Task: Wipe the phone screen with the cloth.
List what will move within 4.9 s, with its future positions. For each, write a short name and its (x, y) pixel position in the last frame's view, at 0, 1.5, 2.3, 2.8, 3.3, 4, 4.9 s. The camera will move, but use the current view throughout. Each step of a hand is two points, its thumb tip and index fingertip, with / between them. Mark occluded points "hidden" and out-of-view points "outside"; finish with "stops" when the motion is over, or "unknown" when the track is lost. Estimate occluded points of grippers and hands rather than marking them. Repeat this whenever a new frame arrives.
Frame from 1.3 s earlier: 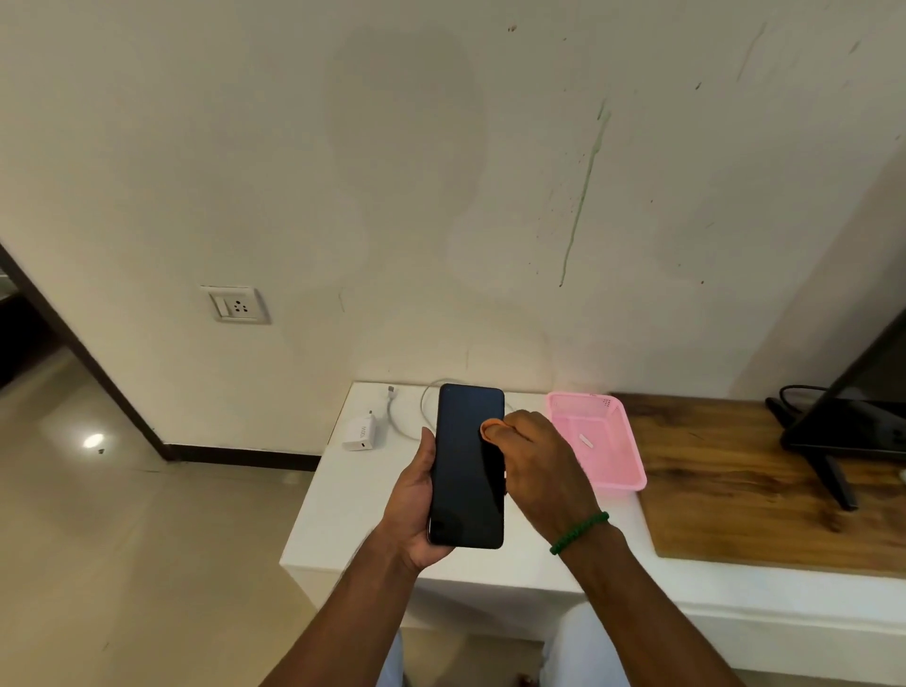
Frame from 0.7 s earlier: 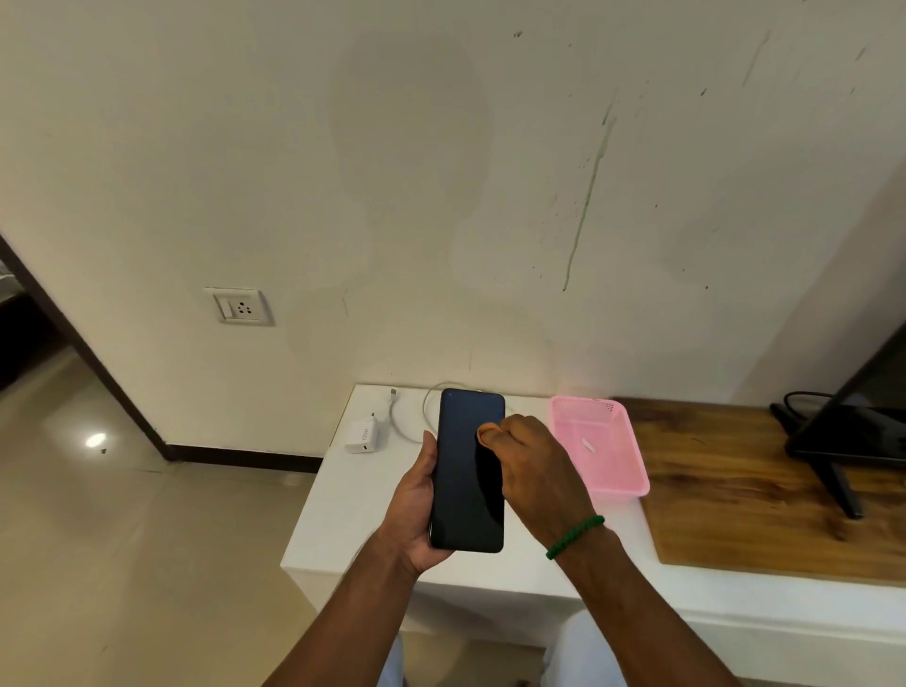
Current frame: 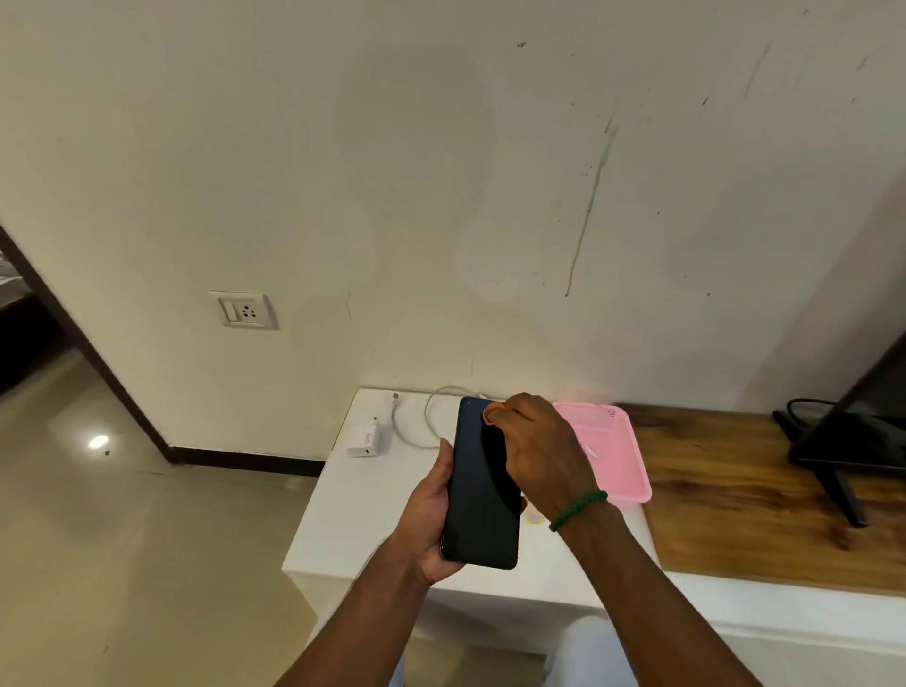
black smartphone: (484, 483) (486, 509) (477, 483) (474, 487) (465, 474) (473, 475) (485, 471)
small orange cloth: (491, 411) hidden (472, 431) (469, 444) (464, 451) (478, 441) (509, 438)
left hand: (453, 445)/(505, 458) (470, 459)/(515, 474) (455, 449)/(502, 456) (460, 450)/(506, 456) (453, 444)/(506, 451) (456, 441)/(510, 448) (450, 444)/(503, 447)
right hand: (510, 433)/(495, 421) (490, 439)/(474, 423) (487, 446)/(476, 441) (479, 461)/(470, 451) (464, 480)/(464, 460) (479, 459)/(484, 443) (506, 460)/(512, 442)

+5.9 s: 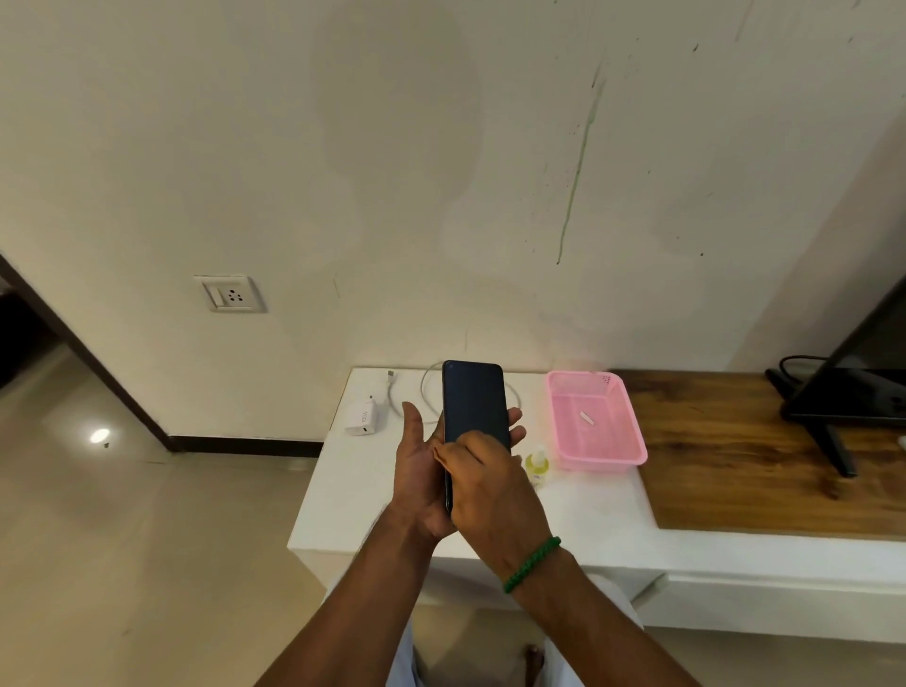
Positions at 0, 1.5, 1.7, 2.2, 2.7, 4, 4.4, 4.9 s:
black smartphone: (476, 418) (476, 429) (475, 429) (477, 437) (471, 427) (476, 426) (483, 428) (471, 424)
small orange cloth: (439, 452) (458, 465) (459, 466) (482, 416) (475, 456) (496, 437) (497, 416) (497, 471)
left hand: (417, 399)/(492, 403) (408, 400)/(493, 398) (412, 399)/(494, 400) (423, 404)/(498, 405) (439, 399)/(497, 400) (441, 399)/(500, 403) (445, 402)/(498, 406) (432, 397)/(493, 397)
right hand: (436, 469)/(440, 451) (462, 512)/(460, 479) (461, 515)/(461, 481) (491, 433)/(487, 417) (474, 507)/(477, 470) (500, 481)/(500, 453) (506, 429)/(502, 415) (506, 519)/(500, 486)

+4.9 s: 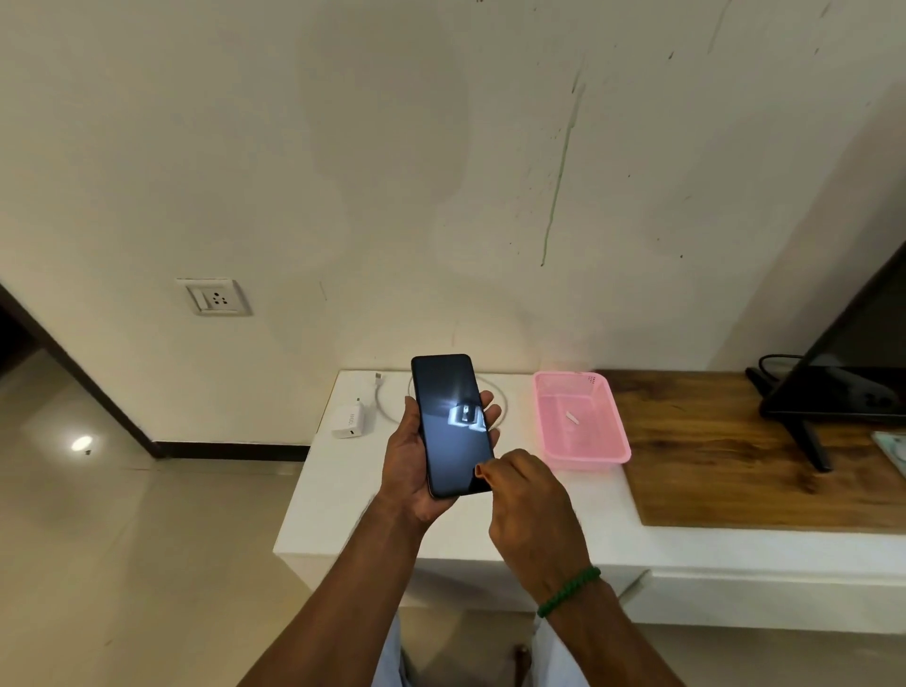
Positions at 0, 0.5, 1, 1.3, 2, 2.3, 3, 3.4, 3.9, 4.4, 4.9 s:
black smartphone: (454, 424) (455, 415) (450, 416) (452, 416) (461, 422) (456, 415) (462, 433) (463, 395) (470, 443) (480, 381) (459, 457)
small orange cloth: (480, 470) (482, 458) (485, 445) (480, 441) (486, 420) (462, 427) (486, 399) (487, 388) (488, 374) (421, 399) (451, 379)
left hand: (416, 397)/(477, 397) (419, 392)/(476, 393) (419, 387)/(477, 387) (423, 388)/(478, 386) (430, 399)/(488, 395) (432, 398)/(490, 396) (426, 412)/(479, 410) (424, 410)/(492, 407) (426, 415)/(483, 416) (451, 424)/(495, 420) (435, 414)/(497, 413)
right hand: (489, 517)/(483, 484) (412, 548)/(420, 510) (482, 461)/(484, 443) (469, 464)/(476, 445) (481, 437)/(487, 421) (457, 446)/(465, 439) (490, 403)/(489, 394) (513, 444)/(525, 413) (504, 386)/(494, 384) (438, 421)/(428, 402) (467, 373)/(463, 378)

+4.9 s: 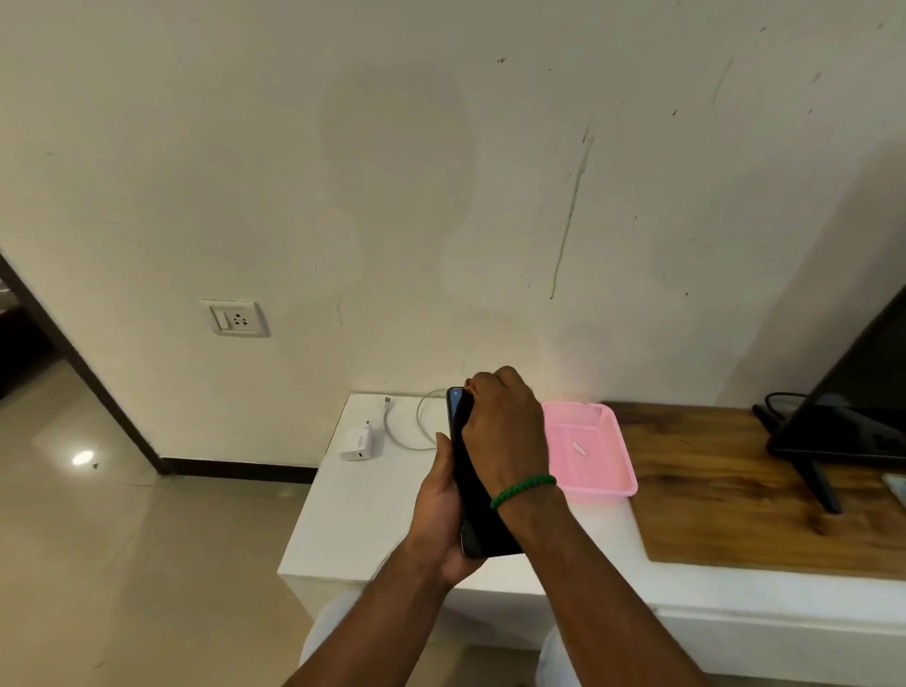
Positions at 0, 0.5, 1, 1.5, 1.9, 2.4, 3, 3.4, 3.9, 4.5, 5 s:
black smartphone: (470, 482) (482, 462) (461, 455) (459, 459) (458, 449) (460, 461) (459, 501) stops
small orange cloth: (463, 405) (490, 387) (481, 483) (480, 518) (478, 561) (511, 524) (476, 537) (474, 543) (469, 545) (467, 543) (488, 556)
left hand: (448, 439)/(507, 440) (434, 432)/(487, 436) (422, 425)/(482, 423) (421, 430)/(474, 428) (418, 421)/(469, 415) (429, 432)/(464, 442) (440, 484)/(459, 494) (440, 484)/(446, 490) (434, 487)/(444, 501) (436, 489)/(444, 507) (437, 495)/(441, 515)
right hand: (480, 400)/(476, 405) (511, 397)/(498, 395) (494, 522)/(489, 492) (499, 566)/(487, 527) (490, 602)/(478, 568) (511, 489)/(502, 489) (478, 497)/(471, 504) (476, 500)/(472, 505) (473, 499)/(468, 506) (472, 500)/(468, 509) (493, 513)/(489, 524)

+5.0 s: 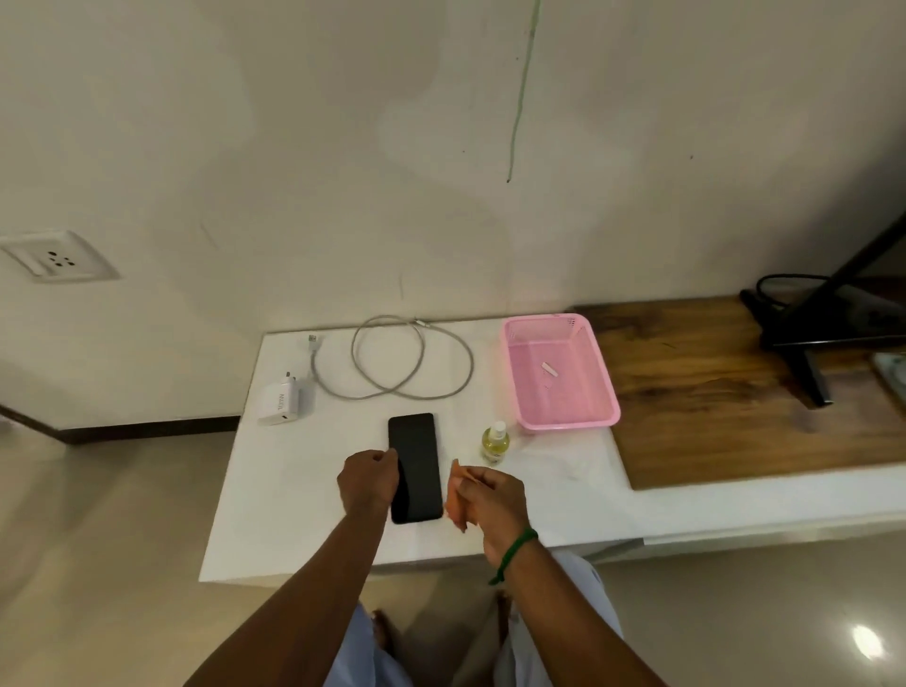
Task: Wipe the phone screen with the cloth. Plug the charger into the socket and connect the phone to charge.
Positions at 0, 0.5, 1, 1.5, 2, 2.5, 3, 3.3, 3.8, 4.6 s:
small orange cloth: (457, 496) (532, 484) (528, 477) (533, 482) (543, 477) stops
white charger adapter: (279, 401) (279, 401) (279, 401) (279, 401) (279, 401) (279, 401) (286, 389) (289, 388) (278, 373) (284, 394)
left hand: (387, 454)/(395, 477) (393, 476)/(397, 498) (393, 483)/(395, 506) (395, 490)/(390, 511) (337, 488)/(319, 481) (284, 418)/(252, 420) (306, 391)/(264, 398) (301, 397)/(270, 399) (297, 369)/(274, 386) (292, 367)/(291, 377)
right hand: (455, 477)/(451, 495) (534, 460)/(538, 482) (538, 467)/(549, 465) (541, 465)/(557, 464) (454, 457)/(455, 445) (344, 461)/(344, 434) (350, 470)/(351, 434) (348, 468)/(349, 432) (359, 402)/(355, 400) (362, 382)/(357, 390)

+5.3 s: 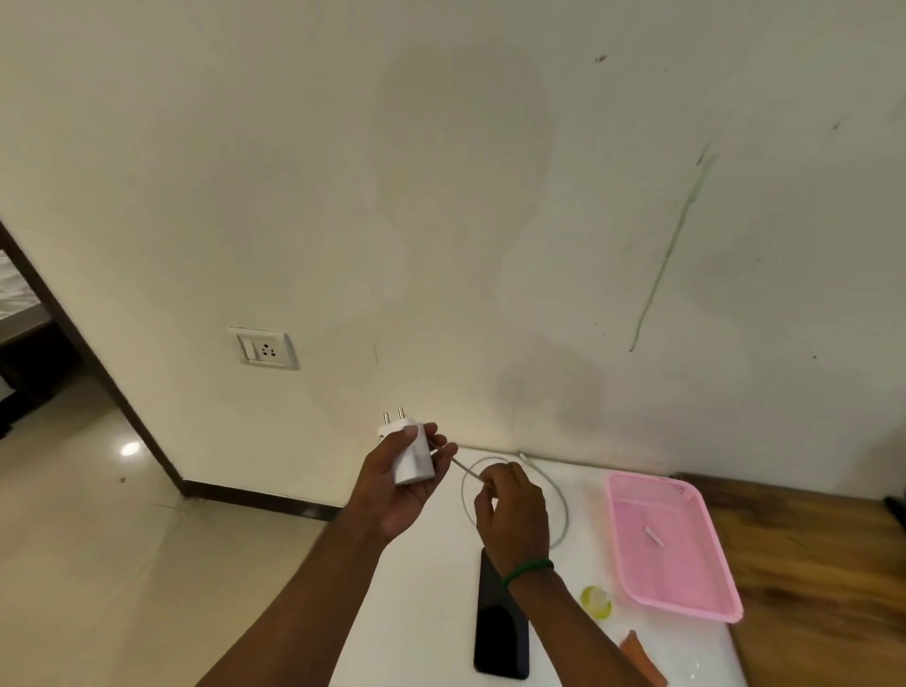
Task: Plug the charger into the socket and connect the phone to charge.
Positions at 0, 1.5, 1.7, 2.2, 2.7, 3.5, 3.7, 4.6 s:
white charger adapter: (409, 452) (466, 431) (499, 441) (553, 506) (589, 557) (450, 411) (453, 410) (485, 421)
white USB charging cable: (495, 483) (581, 594) (593, 593) (549, 615) (566, 654) (538, 637) (531, 678) outside
left hand: (424, 431)/(439, 432) (517, 445)/(480, 412) (550, 450)/(519, 422) (595, 553)/(584, 498) (630, 621)/(613, 534) (422, 362)/(464, 364) (426, 360)/(465, 368) (486, 393)/(502, 390)
right hand: (487, 490)/(480, 488) (544, 655)/(545, 638) (547, 613)/(558, 578) (609, 412)/(608, 401) (486, 499)/(479, 483) (581, 439)/(569, 445) (539, 478)/(528, 475) (531, 474)/(542, 462)

